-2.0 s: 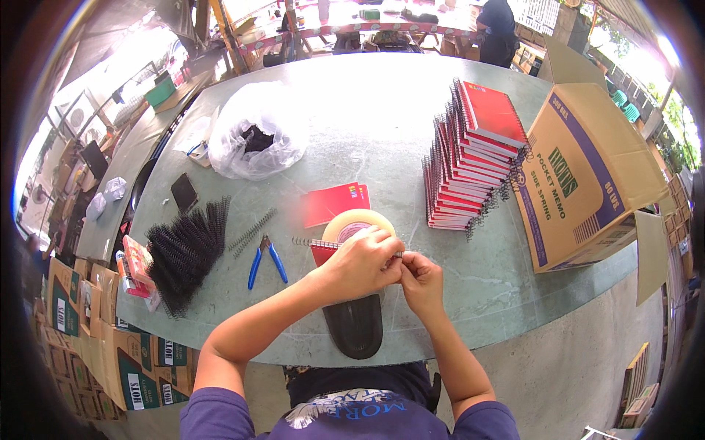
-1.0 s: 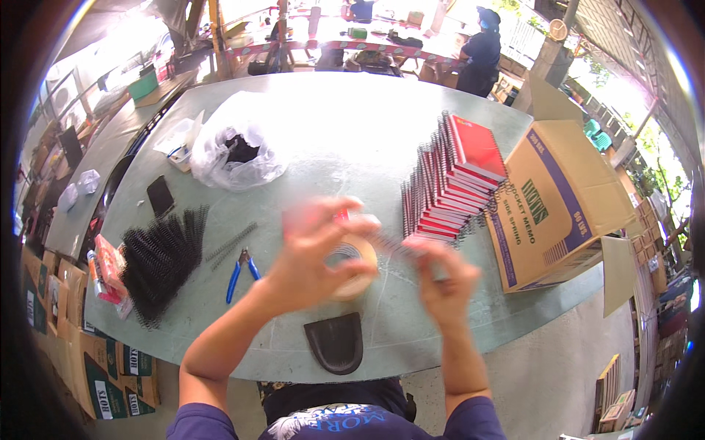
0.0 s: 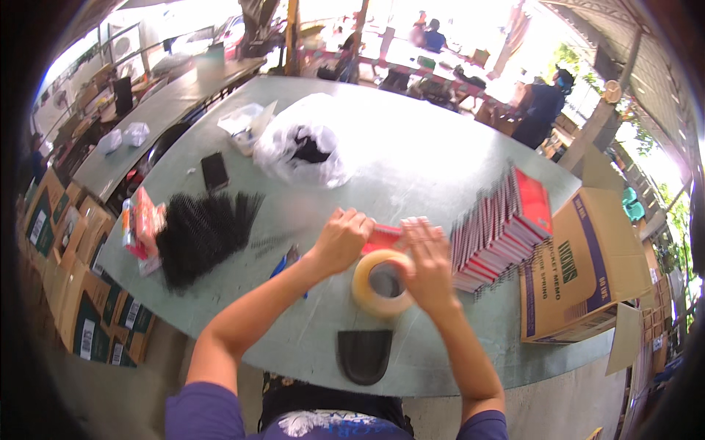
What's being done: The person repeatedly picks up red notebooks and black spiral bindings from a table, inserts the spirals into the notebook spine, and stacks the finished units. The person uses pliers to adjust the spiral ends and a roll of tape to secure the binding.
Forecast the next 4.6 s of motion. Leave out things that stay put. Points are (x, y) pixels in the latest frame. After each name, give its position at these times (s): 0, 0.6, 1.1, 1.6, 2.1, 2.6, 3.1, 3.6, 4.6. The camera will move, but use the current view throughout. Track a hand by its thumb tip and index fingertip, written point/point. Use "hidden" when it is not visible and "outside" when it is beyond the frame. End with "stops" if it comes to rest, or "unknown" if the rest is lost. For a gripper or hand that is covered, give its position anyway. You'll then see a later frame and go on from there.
red pocket notebook: (377, 236) (376, 278) (383, 282) (384, 286) (400, 281) (370, 271) (395, 285) (396, 289) (385, 285)
black rubber pad: (363, 355) (363, 355) (363, 355) (363, 355) (363, 355) (363, 354) (354, 276) (370, 272) (375, 357)
black spiral coil: (275, 244) (277, 225) (322, 281) (346, 270) (331, 265) (340, 254) (359, 265) (381, 277) (377, 269)
left hand: (363, 240)/(368, 230) (281, 234)/(276, 221) (351, 276)/(349, 268) (353, 268)/(351, 258) (333, 270)/(329, 260) (362, 348)/(361, 324) (348, 284)/(359, 266) (359, 280)/(376, 263) (385, 335)/(384, 322)
right hand: (408, 252)/(408, 232) (382, 280)/(383, 270) (384, 276)/(381, 267) (375, 290)/(372, 273) (351, 271)/(360, 269) (376, 273)/(378, 260) (400, 291)/(399, 275) (399, 295)/(397, 280) (394, 300)/(396, 284)

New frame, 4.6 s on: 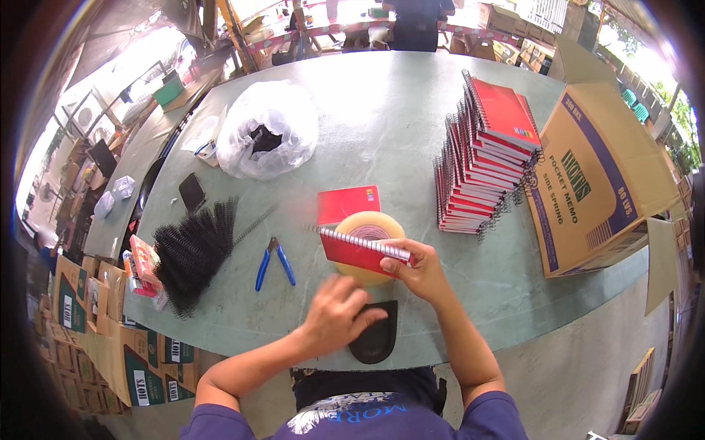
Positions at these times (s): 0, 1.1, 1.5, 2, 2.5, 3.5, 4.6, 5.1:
red pocket notebook: (362, 253) (388, 254) (382, 259) (380, 260) (384, 257) (375, 253) (341, 252) (370, 263)
black spiral coil: (350, 238) (374, 247) (375, 252) (374, 249) (368, 243) (375, 241) (349, 245) (368, 242)
left hand: (377, 307)/(371, 293) (386, 257)/(384, 241) (386, 261)/(381, 246) (385, 257)/(382, 242) (379, 251)/(378, 238) (373, 252)/(372, 234) (397, 263)/(397, 249) (372, 256)/(353, 209)
right hand: (380, 266)/(378, 248) (396, 247)/(395, 241) (399, 252)/(396, 249) (405, 246)/(400, 250) (393, 250)/(392, 244) (394, 251)/(392, 231) (392, 259)/(392, 251) (397, 256)/(397, 244)

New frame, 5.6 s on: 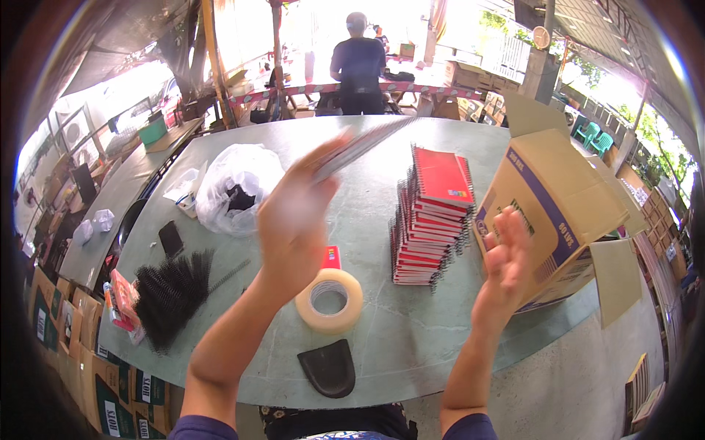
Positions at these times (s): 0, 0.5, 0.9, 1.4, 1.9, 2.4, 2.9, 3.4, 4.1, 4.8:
red pocket notebook: (363, 145) (445, 175) stops
red pocket notebook: (331, 257) (331, 257) (331, 257) (314, 284) (319, 297) (323, 304) (317, 304) (314, 306) (324, 310) (319, 304)
black spiral coil: (369, 139) (417, 170) stops
black spiral coil: (228, 276) (228, 276) (228, 276) (228, 276) (231, 257) (266, 306) (266, 307) (269, 310) (264, 305) (270, 302)
left hand: (326, 193)/(336, 161) (336, 194)/(336, 189) (296, 290)/(294, 272) (295, 275)/(291, 263) (239, 268)/(236, 259) (286, 303)/(286, 297) (288, 303)/(284, 296) (283, 312)/(276, 302) (283, 309)/(279, 298) (280, 305)/(274, 292)
right hand: (481, 249)/(500, 213) (514, 182)/(492, 170) (409, 272)/(386, 275) (318, 286)/(314, 275) (311, 298)/(311, 290) (310, 297)/(306, 290) (309, 302)/(298, 295) (310, 311)/(291, 297) (321, 307)/(317, 299) (315, 302)/(310, 294)

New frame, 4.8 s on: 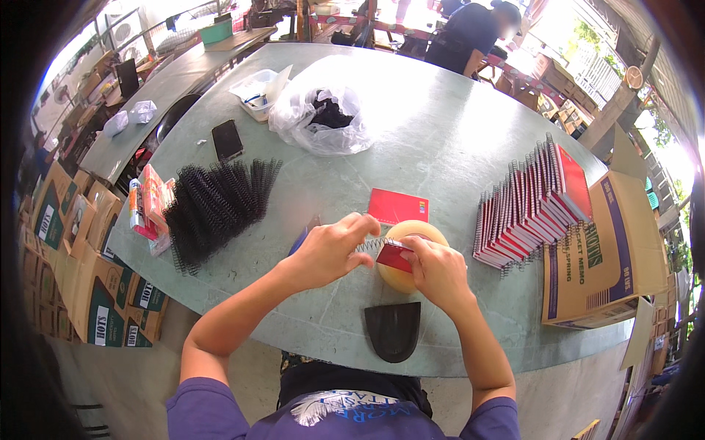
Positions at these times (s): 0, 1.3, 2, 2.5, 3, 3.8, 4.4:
red pocket notebook: (405, 257) (413, 264) (417, 267) (422, 270) (421, 272) (431, 276) (407, 264)
black rubber pad: (392, 330) (364, 243) (394, 280) (401, 283) (414, 291) (387, 321) (387, 321)
black spiral coil: (365, 245) (358, 235) (372, 243) (376, 243) (384, 252) (432, 265) (410, 254)
left hand: (375, 251)/(372, 234) (354, 263)/(383, 241) (381, 268)/(405, 253) (387, 271)/(415, 252) (403, 281)/(430, 271) (428, 275)/(440, 252) (447, 288)/(454, 269)
right hand: (411, 256)/(407, 246) (421, 269)/(423, 252) (429, 268)/(427, 256) (425, 274)/(425, 260) (422, 282)/(416, 262) (436, 273)/(435, 257) (434, 280)/(432, 278)

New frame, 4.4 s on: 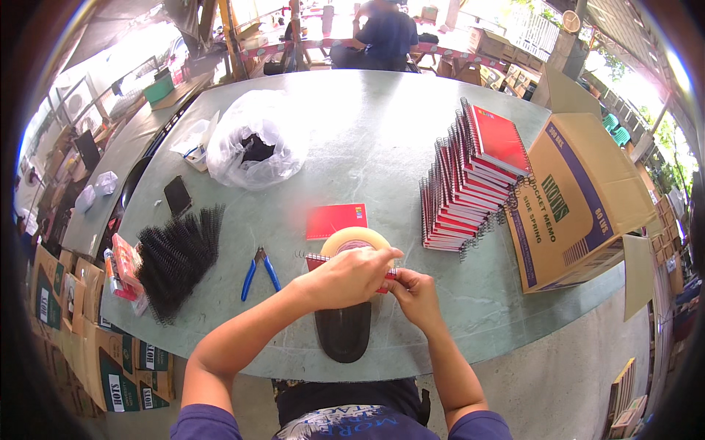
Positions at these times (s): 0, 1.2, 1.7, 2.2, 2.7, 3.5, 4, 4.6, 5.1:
red pocket notebook: (347, 273) (500, 131) (499, 142) stops
red pocket notebook: (336, 220) (336, 220) (336, 220) (333, 220) (344, 242) (348, 266) (341, 269) (339, 272) (345, 272)
black spiral coil: (344, 263) (473, 126) stops
black spiral coil: hidden hidden hidden hidden hidden (228, 226) (298, 267) (302, 267) (312, 266)
black spiral coil: hidden hidden hidden hidden (291, 219) (256, 236) stops
left hand: (390, 288)/(393, 267) (310, 230)/(305, 216) (319, 245)/(320, 231) (319, 240)/(320, 235) (308, 212)/(307, 210) (248, 215)/(242, 209) (313, 263)/(308, 255) (312, 257)/(305, 257) (325, 276)/(320, 259)
right hand: (384, 282)/(382, 280) (506, 174)/(505, 150) (443, 208)/(451, 183) (352, 251)/(347, 237) (362, 236)/(360, 224) (343, 256)/(346, 248) (334, 257)/(337, 251) (336, 260)/(335, 255) (339, 260)/(340, 253)

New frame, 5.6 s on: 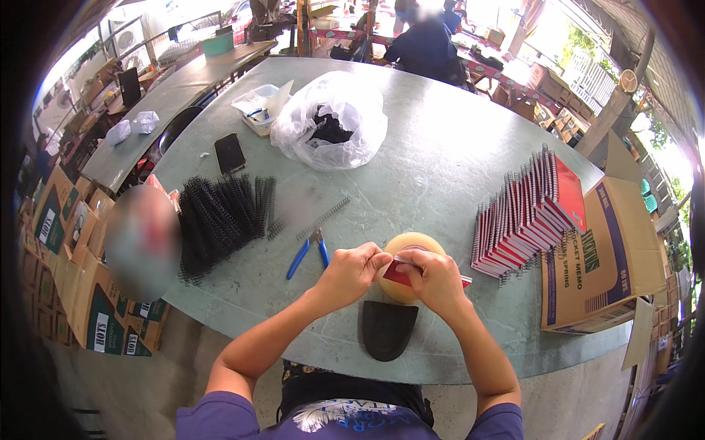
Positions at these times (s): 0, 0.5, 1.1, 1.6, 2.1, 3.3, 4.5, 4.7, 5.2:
red pocket notebook: (413, 274) (413, 271) (398, 277) (422, 275) (425, 273) (438, 285) (423, 286) (423, 288) (404, 278)
black rubber pad: (388, 330) (388, 330) (388, 330) (389, 336) (387, 244) (425, 284) (378, 333) stops
black spiral coil: (374, 261) (374, 257) (367, 254) (361, 250) (380, 247) (383, 249) (421, 267) (424, 275) (405, 267)
left hand: (391, 257)/(382, 263) (375, 264)/(372, 254) (376, 266)/(367, 258) (391, 324)/(377, 305) (378, 267)/(401, 244) (407, 277)/(427, 259) (421, 282)/(422, 264) (425, 285)/(427, 267) (439, 296)/(443, 282)
right hand: (405, 266)/(400, 258) (408, 264)/(408, 256) (410, 278)/(413, 265) (433, 281)/(439, 265) (423, 282)/(428, 263) (422, 285)/(419, 261) (435, 284)/(437, 271) (435, 289)/(438, 279) (435, 293)/(438, 286)

